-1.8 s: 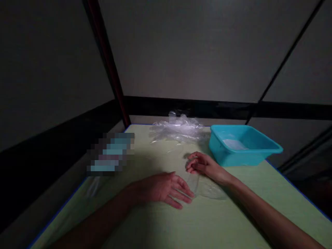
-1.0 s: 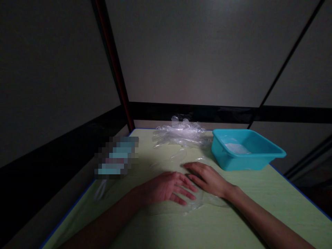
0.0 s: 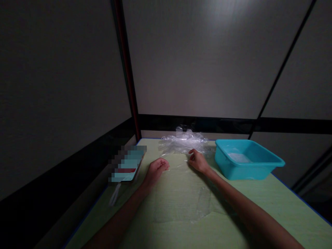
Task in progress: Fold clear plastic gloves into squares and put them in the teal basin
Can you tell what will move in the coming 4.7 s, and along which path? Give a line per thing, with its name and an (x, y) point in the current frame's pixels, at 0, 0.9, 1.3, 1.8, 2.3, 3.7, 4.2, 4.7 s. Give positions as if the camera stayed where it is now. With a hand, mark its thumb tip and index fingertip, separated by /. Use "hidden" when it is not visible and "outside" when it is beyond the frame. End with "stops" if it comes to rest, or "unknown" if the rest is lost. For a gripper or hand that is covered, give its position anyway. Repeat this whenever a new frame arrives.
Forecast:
clear plastic glove: (183, 190) (185, 195) (185, 194) (185, 195) (185, 196) (195, 207) (194, 209) (192, 208)
left hand: (169, 164)/(168, 166) (176, 178)/(182, 168) (177, 184)/(183, 173) (176, 190)/(181, 172) (174, 191)/(178, 173) (195, 225)/(201, 221) (186, 200)/(195, 192) (170, 176)/(177, 168)
right hand: (191, 162)/(188, 155) (201, 188)/(187, 176) (192, 209)/(182, 181) unknown

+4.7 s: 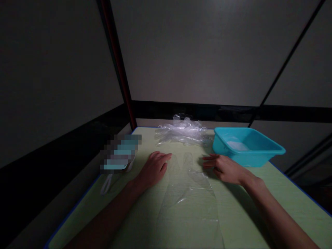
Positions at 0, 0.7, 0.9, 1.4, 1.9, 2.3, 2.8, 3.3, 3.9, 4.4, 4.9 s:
clear plastic glove: (188, 194) (187, 191) (188, 191) (187, 191) (187, 190) (188, 191) (188, 191) (187, 191) (188, 187) stops
left hand: (166, 164)/(173, 157) (166, 164)/(172, 154) (167, 164)/(172, 154) (171, 168)/(178, 164) (172, 169)/(174, 159) (175, 172)/(181, 161) (174, 172)/(178, 160) (166, 163)/(166, 153) (196, 214)/(211, 195) (197, 224)/(215, 209) (198, 223)/(215, 208)
right hand: (217, 170)/(201, 169) (207, 167)/(194, 155) (207, 164)/(195, 152) (203, 164)/(193, 157) (200, 165)/(192, 158) (188, 179)/(181, 161) (183, 193)/(178, 167) (183, 194)/(177, 167) (198, 145)/(186, 150) (186, 139)/(176, 148) (187, 137)/(177, 145)

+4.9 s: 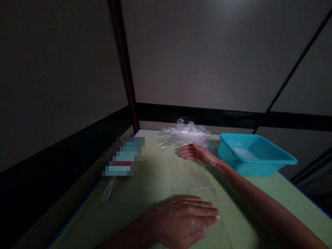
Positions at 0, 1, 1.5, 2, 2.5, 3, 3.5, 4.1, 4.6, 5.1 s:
clear plastic glove: (193, 194) (194, 194) (193, 200) (194, 197) (194, 198) (194, 198) (195, 201) (194, 201) (193, 199) (190, 188)
left hand: (206, 239)/(224, 222) (206, 236)/(224, 223) (186, 165)/(204, 180) (179, 154)/(198, 167) (187, 162)/(204, 180) (182, 159)/(202, 176) (186, 163)/(204, 182) (189, 167)/(206, 186) stops
right hand: (192, 142)/(181, 150) (200, 144)/(192, 147) (215, 166)/(198, 158) (214, 167)/(200, 158) (208, 171)/(196, 162) (221, 212)/(221, 215) outside (242, 248)/outside (226, 216)/(223, 220) (218, 197)/(218, 199)

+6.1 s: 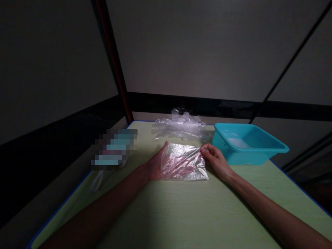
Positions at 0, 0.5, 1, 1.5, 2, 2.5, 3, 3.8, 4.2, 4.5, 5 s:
left hand: (170, 141)/(191, 161) (172, 145)/(193, 163) (173, 147)/(190, 162) (173, 148)/(191, 162) (173, 148)/(191, 163) (173, 147)/(192, 164) (170, 144)/(189, 159) (172, 154)/(180, 149) (173, 150)/(183, 148) (172, 148)/(175, 140) (168, 153)/(168, 137)
right hand: (201, 149)/(202, 152) (200, 149)/(201, 153) (195, 187)/(193, 187) (191, 185)/(193, 190) (189, 184)/(192, 188) (195, 194)/(189, 191) (194, 195)/(190, 192) (198, 159)/(193, 152) (193, 156)/(188, 145) (195, 152)/(193, 143) (196, 153)/(194, 144)

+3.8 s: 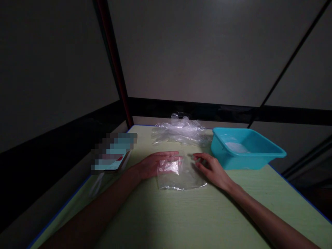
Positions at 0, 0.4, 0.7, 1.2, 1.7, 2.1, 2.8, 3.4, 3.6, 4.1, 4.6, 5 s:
left hand: (171, 158)/(179, 154) (172, 155)/(183, 152) (171, 153)/(174, 145) (167, 157)/(167, 141) (181, 178)/(184, 160) (182, 186)/(184, 162) (174, 176)/(173, 153) (170, 168)/(169, 148) (170, 171)/(169, 149) (170, 170)/(169, 150) (172, 171)/(173, 153) (181, 183)/(183, 164)
right hand: (197, 164)/(192, 157) (192, 160)/(187, 149) (194, 156)/(192, 148) (196, 157)/(194, 148) (184, 179)/(180, 161) (191, 186)/(186, 159) (207, 191)/(195, 156) (200, 175)/(196, 154) (200, 176)/(197, 153) (200, 176)/(197, 151) (199, 173)/(195, 151) (188, 182)/(183, 162)

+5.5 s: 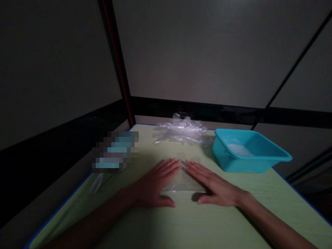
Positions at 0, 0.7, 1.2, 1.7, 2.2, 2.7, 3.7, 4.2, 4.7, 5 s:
clear plastic glove: (184, 174) (185, 174) (185, 172) (188, 168) (188, 180) (184, 180) (186, 170) (187, 174) (186, 176) (184, 175)
left hand: (176, 208)/(183, 168) (177, 216)/(188, 179) (175, 202)/(186, 174) (170, 170)/(177, 168) (174, 166)/(173, 177) (173, 165)/(170, 171) (168, 164)/(171, 156) (167, 169)/(175, 154) (169, 177)/(177, 163) (171, 185)/(177, 162)
right hand: (198, 203)/(187, 170) (209, 191)/(208, 194) (208, 170)/(209, 175) (215, 163)/(212, 166) (211, 162)/(212, 165) (203, 161)/(205, 165) (203, 159)/(200, 155) (205, 174)/(199, 164) (206, 189)/(196, 170) (203, 188)/(195, 167)

